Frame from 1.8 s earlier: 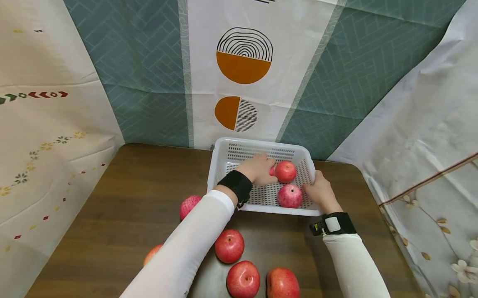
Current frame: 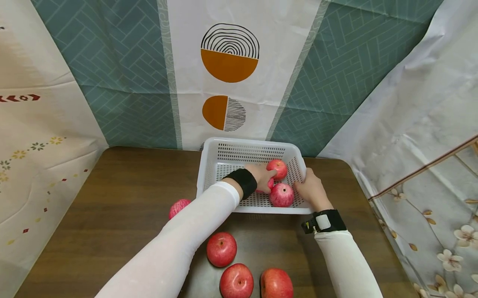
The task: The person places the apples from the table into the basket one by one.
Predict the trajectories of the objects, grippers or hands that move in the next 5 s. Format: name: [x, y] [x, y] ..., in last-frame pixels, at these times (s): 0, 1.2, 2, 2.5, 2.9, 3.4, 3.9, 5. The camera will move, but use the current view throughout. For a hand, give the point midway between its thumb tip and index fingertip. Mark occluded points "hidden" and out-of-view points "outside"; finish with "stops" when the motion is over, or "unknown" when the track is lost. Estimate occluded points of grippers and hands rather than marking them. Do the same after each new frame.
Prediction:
left hand: [270, 183] [273, 186] [273, 181] [269, 177] [267, 177] [245, 186] [208, 212] [166, 284]

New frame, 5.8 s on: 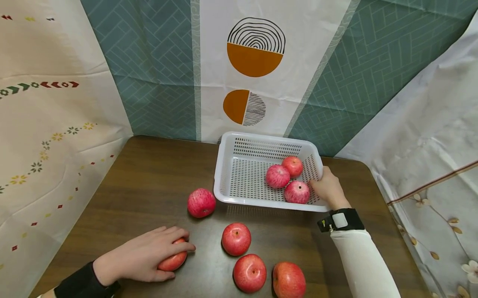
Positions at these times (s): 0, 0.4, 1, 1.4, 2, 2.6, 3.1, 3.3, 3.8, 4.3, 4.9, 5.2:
red-yellow apple: [171, 253] [171, 253] [173, 249] [184, 239] [204, 228] [218, 210] [231, 197] [240, 194] [257, 186] [266, 182] [272, 182] [272, 183]
left hand: [184, 265] [184, 264] [185, 258] [196, 247] [216, 237] [230, 218] [244, 205] [252, 200] [268, 194] [275, 190] [280, 191] [279, 192]

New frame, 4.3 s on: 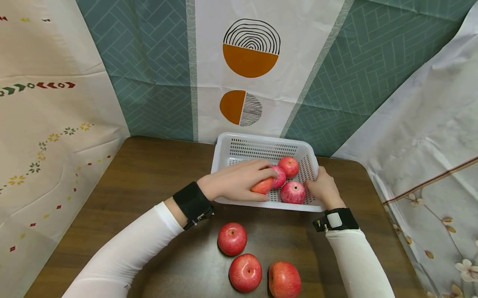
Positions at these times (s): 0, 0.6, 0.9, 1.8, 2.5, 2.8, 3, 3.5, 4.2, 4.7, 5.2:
red-yellow apple: [261, 182] [267, 182] [268, 182] [266, 185] [262, 190] stops
left hand: [271, 190] [275, 191] [275, 192] [273, 193] [270, 195] [271, 198] [271, 199] [272, 197] [270, 194] [267, 178] [234, 164]

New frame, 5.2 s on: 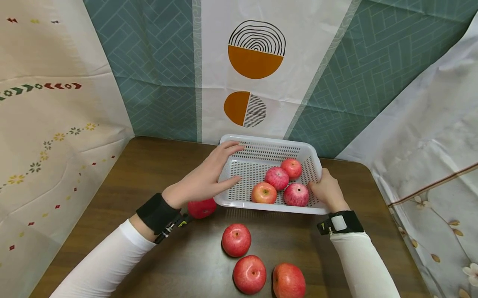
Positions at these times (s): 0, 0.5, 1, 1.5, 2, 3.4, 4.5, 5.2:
streaked crimson apple: [202, 205] [202, 205] [202, 205] [200, 203] [195, 193] [192, 193] [189, 186] [190, 172]
left hand: [239, 165] [204, 181] [206, 198] [204, 197] [198, 189] [199, 195] [196, 189] [197, 175]

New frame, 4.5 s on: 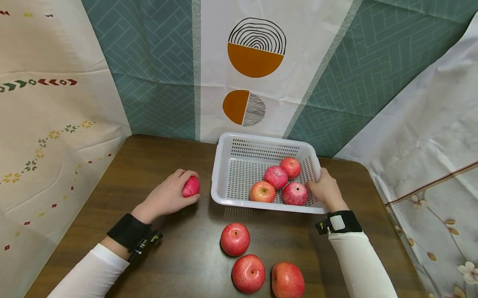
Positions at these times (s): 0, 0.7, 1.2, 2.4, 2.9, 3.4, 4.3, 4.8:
streaked crimson apple: [188, 186] [189, 173] [193, 160] [235, 142] [245, 144] [249, 148] [256, 158] [262, 162]
left hand: [195, 188] [196, 174] [199, 158] [243, 144] [252, 146] [255, 152] [258, 163] [265, 166]

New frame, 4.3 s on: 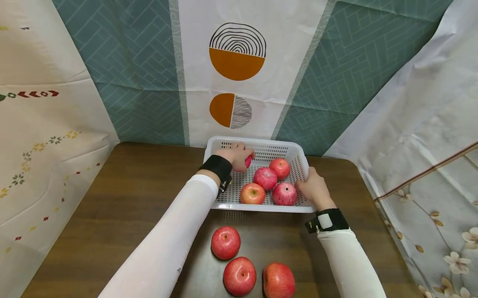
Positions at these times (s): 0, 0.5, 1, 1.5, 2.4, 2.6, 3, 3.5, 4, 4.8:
left hand: [247, 164] [254, 167] [254, 166] [256, 166] [251, 153] [235, 146] [204, 152] [204, 155] stops

